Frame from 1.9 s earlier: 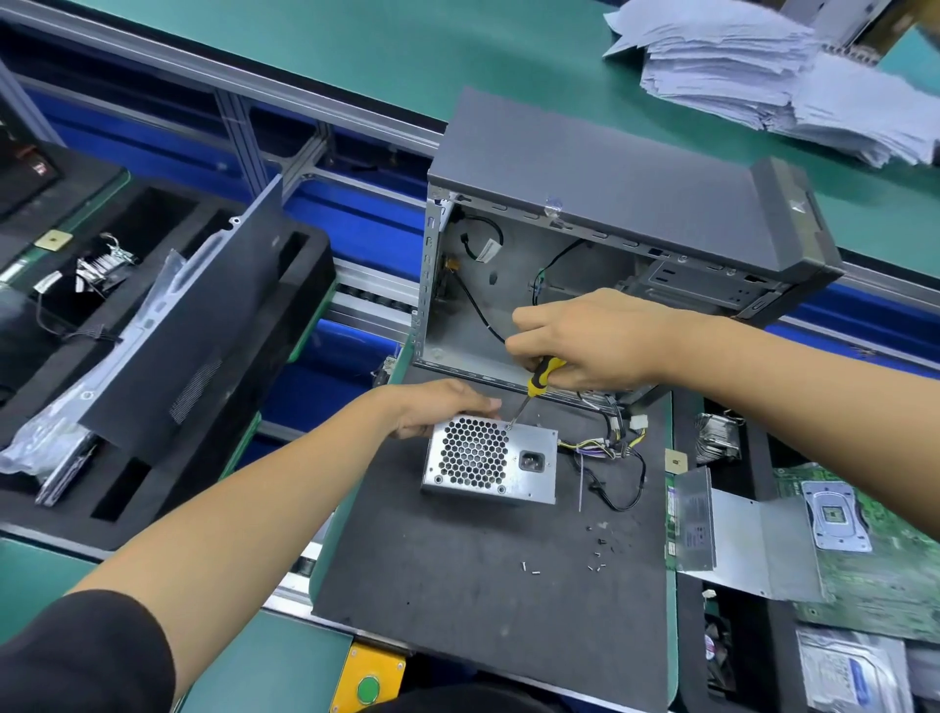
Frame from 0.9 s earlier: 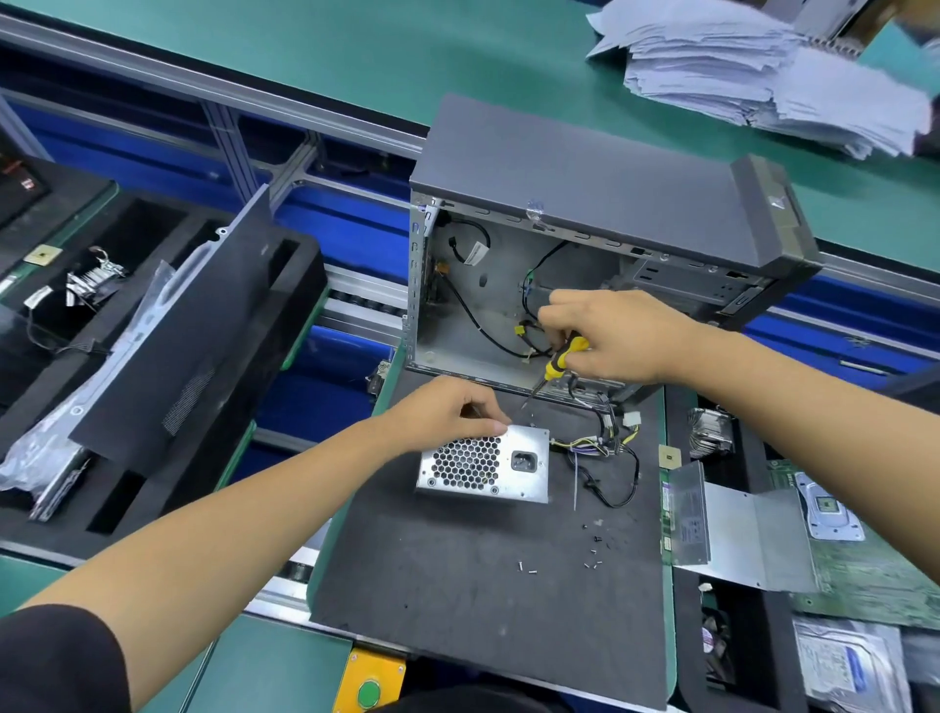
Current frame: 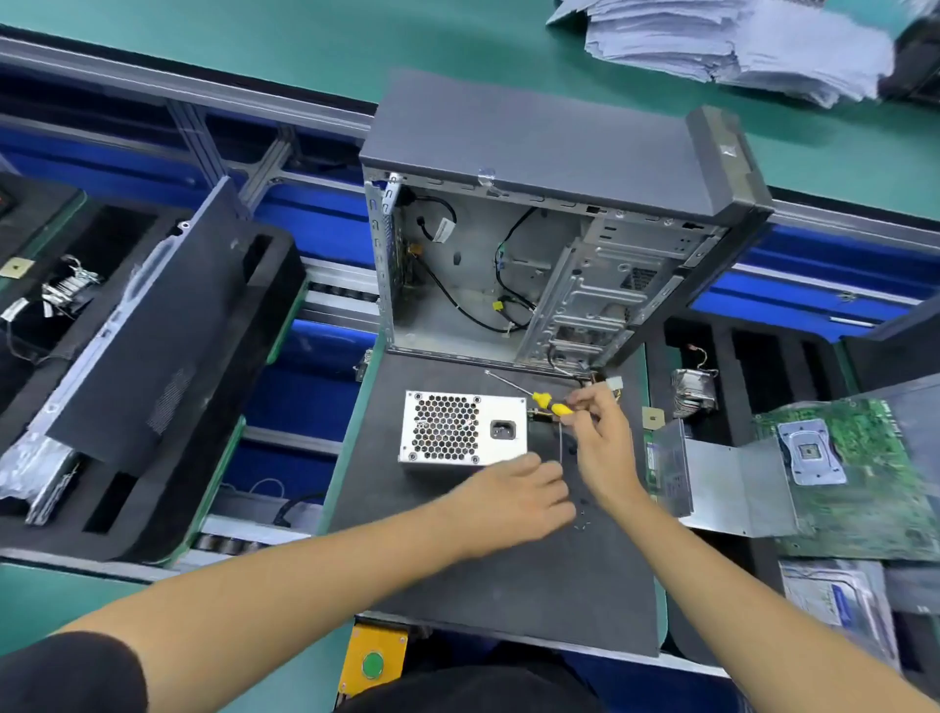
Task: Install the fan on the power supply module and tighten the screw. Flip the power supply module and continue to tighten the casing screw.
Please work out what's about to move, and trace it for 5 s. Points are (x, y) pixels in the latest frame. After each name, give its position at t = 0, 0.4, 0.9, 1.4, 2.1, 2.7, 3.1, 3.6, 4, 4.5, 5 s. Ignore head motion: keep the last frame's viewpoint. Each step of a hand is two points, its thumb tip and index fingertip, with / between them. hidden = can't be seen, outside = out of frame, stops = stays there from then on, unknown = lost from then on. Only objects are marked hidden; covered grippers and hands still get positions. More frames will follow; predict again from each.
silver power supply module: (464, 429) (464, 429) (464, 429) (461, 435) (455, 452) (457, 456) (451, 466) (446, 429) (461, 459) stops
yellow and black screwdriver: (542, 400) (592, 485) stops
black square cooling fan: hidden hidden hidden hidden (441, 490) (422, 457) (478, 423) (504, 407) (518, 376) (476, 373) (446, 437)
left hand: (535, 497)/(542, 510) (555, 519)/(553, 520) (502, 357)/(491, 349) (439, 444)/(436, 420) (429, 481)/(421, 481) (400, 431)/(391, 444) (447, 374)/(459, 401) (483, 481)/(478, 468) (467, 435)/(456, 400) (463, 354)/(463, 349) (421, 439)/(433, 411)
right hand: (574, 416)/(569, 409) (606, 507)/(608, 488) (513, 440)/(523, 385) (492, 452)/(491, 420) (502, 508)/(494, 504) (493, 509)/(490, 495) (489, 435)/(479, 424) (515, 421)/(510, 417) (529, 388)/(523, 411) (502, 359)/(471, 403) (511, 419)/(514, 427)

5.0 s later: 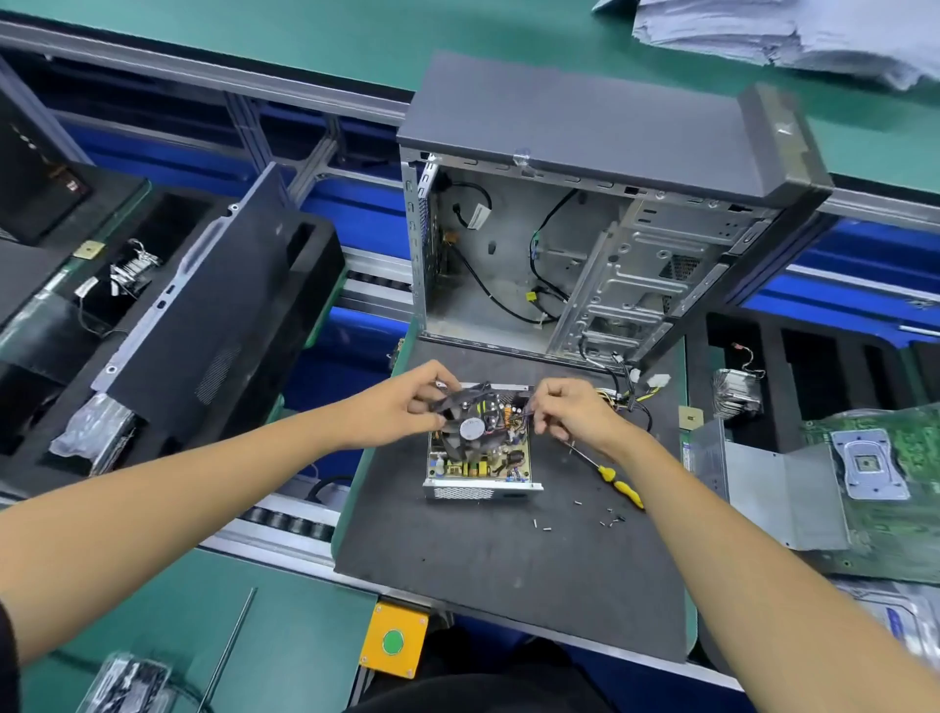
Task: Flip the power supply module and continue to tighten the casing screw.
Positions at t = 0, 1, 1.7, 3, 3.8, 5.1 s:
silver power supply module: (482, 451) (485, 440) (484, 435) (493, 437) (488, 456) (497, 467)
black square cooling fan: (472, 420) (474, 473) (474, 476) hidden hidden hidden
left hand: (447, 422)/(459, 394) (460, 461)/(474, 455) (462, 469)/(468, 467) (488, 471)/(474, 456) (527, 458)/(538, 448) (525, 480)/(538, 467)
right hand: (538, 408)/(541, 415) (542, 448)/(539, 444) (539, 442)/(534, 441) (528, 463)/(532, 458) (565, 453)/(546, 441) (577, 465)/(546, 428)

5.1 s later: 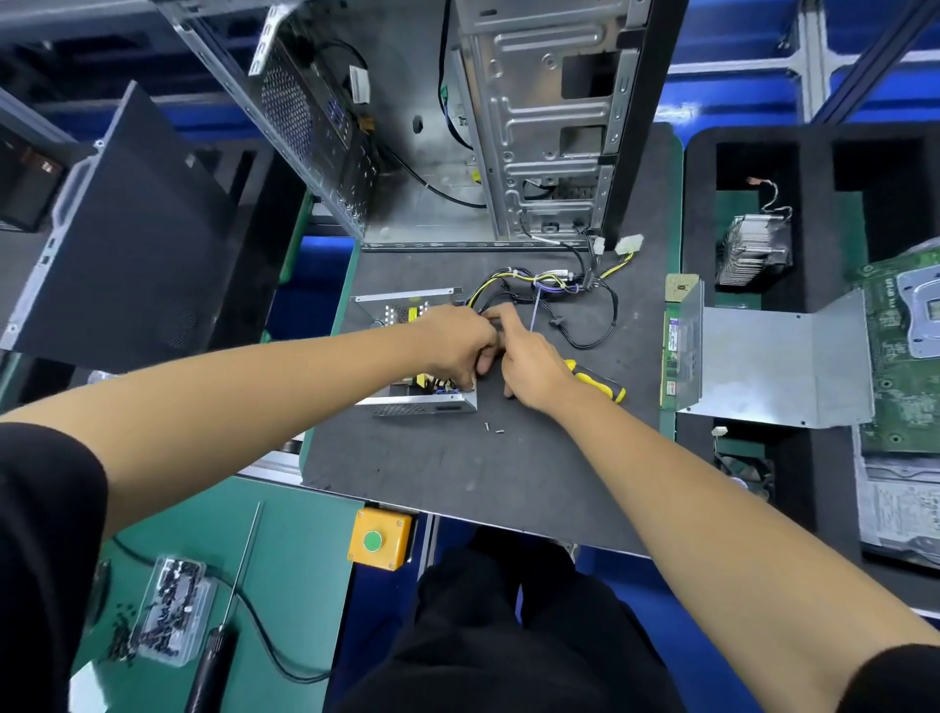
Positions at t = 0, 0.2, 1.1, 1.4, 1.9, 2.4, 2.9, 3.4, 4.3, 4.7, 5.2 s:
silver power supply module: (420, 375) (420, 382) (414, 335) (409, 372) (366, 354) (365, 376) stops
yellow and black screwdriver: (586, 376) (586, 376) (586, 376) (580, 371) (569, 362) (584, 349) (588, 358) (578, 354) (506, 334) (490, 339) (483, 350)
small silver screw: hidden hidden hidden hidden hidden hidden hidden hidden (431, 313) (421, 314) (410, 317)
left hand: (466, 384)/(478, 370) (462, 381)/(479, 364) (466, 367)/(490, 338) (453, 359)/(442, 331) (445, 442)/(442, 412) (459, 420)/(475, 418) (467, 410)/(489, 400) (493, 347)/(492, 338) (421, 308)/(420, 310) (410, 307)/(412, 311) (398, 309)/(409, 316)
right hand: (526, 362)/(487, 326) (527, 364)/(490, 324) (520, 363)/(496, 325) (516, 350)/(494, 313) (567, 366)/(578, 347) (586, 348)/(597, 353) (596, 364)/(606, 368) (584, 361)/(597, 365) (517, 343)/(516, 343) (493, 349)/(495, 359) (481, 365)/(479, 364)

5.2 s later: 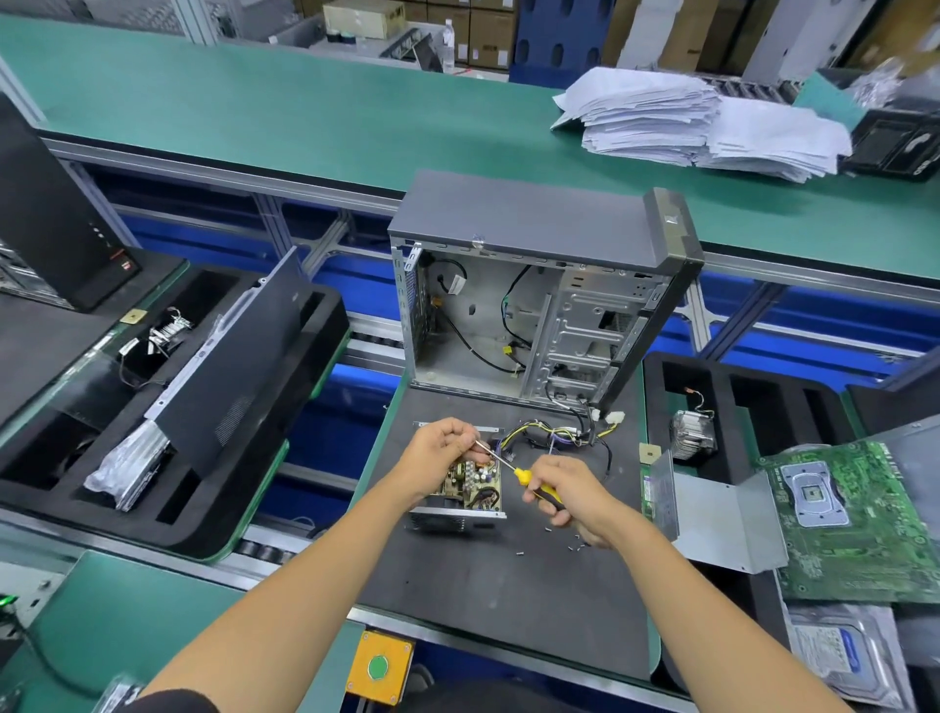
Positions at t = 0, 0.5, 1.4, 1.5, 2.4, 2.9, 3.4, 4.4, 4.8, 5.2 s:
silver power supply module: (464, 487) (457, 473) (455, 473) (456, 473) (453, 455) stops
yellow and black screwdriver: (524, 478) (535, 470) (525, 452) (524, 444) (522, 396) (518, 399) (517, 399) (515, 398) (513, 395) (499, 385)
small silver screw: (479, 444) (488, 435) (474, 422) (470, 419) (464, 416) (458, 425) (458, 424) hidden hidden hidden
left hand: (471, 437)/(478, 443) (448, 534)/(447, 503) (449, 515)/(461, 492) (447, 502)/(462, 483) (449, 428)/(461, 428) (450, 426)/(460, 428) (452, 423)/(466, 422) (467, 430)/(464, 430) stops
right hand: (536, 487)/(537, 485) (555, 491)/(554, 475) (544, 464)/(542, 460) (546, 452)/(542, 449) (542, 387)/(540, 390) (537, 389)/(535, 394) (538, 391)/(533, 395) (534, 389)/(530, 391) (531, 389)/(525, 389) (512, 377)/(510, 378)

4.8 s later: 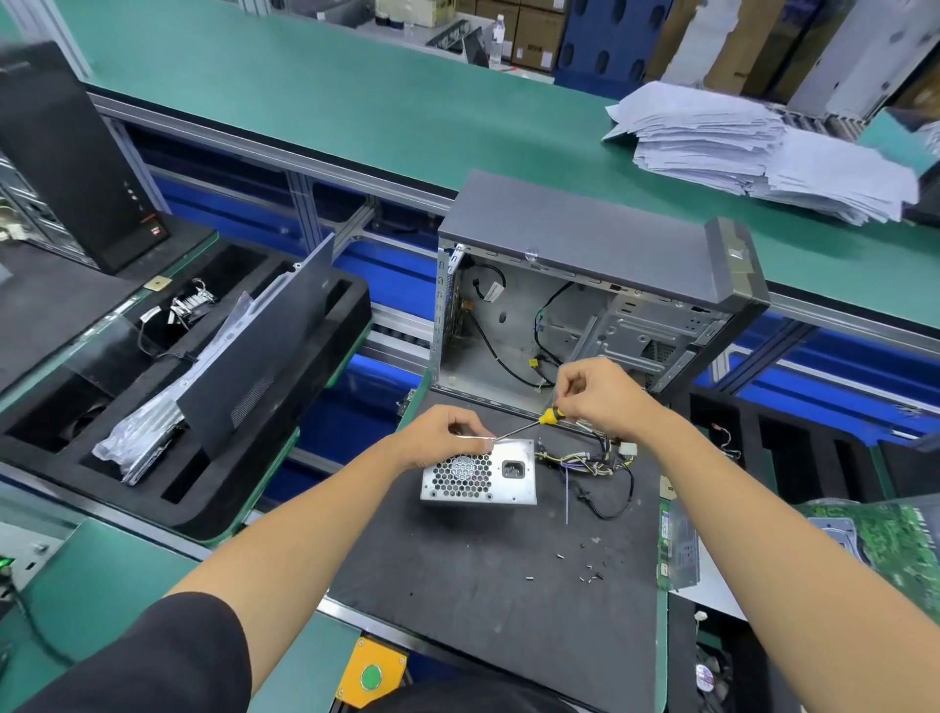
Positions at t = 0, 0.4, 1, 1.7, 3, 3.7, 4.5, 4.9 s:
yellow and black screwdriver: (548, 418) (536, 406) (507, 403) (499, 390) (504, 390) (509, 388) (495, 389) (498, 388)
right hand: (567, 413)/(562, 413) (550, 399)/(548, 400) (519, 398)/(512, 399) (500, 391)/(502, 387) (508, 380)/(510, 381) (512, 374)/(517, 377) (505, 374)/(490, 362) (506, 373)/(501, 369)

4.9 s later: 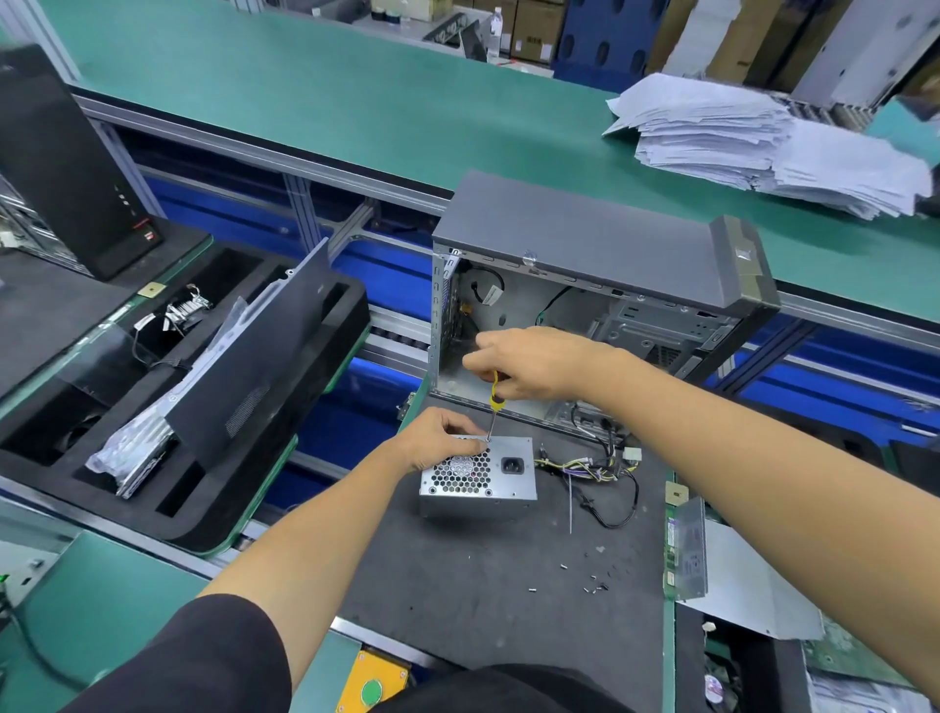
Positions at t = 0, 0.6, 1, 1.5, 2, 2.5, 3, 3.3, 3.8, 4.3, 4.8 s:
right hand: (504, 383)/(500, 379) (497, 383)/(498, 380) (501, 380)/(494, 379) (503, 377)/(492, 372) (499, 377)/(480, 361) (504, 368)/(524, 366) (501, 381)/(496, 378) (498, 382)/(495, 348) (493, 369)/(502, 365) (492, 383)/(488, 383) (517, 395)/(494, 394)

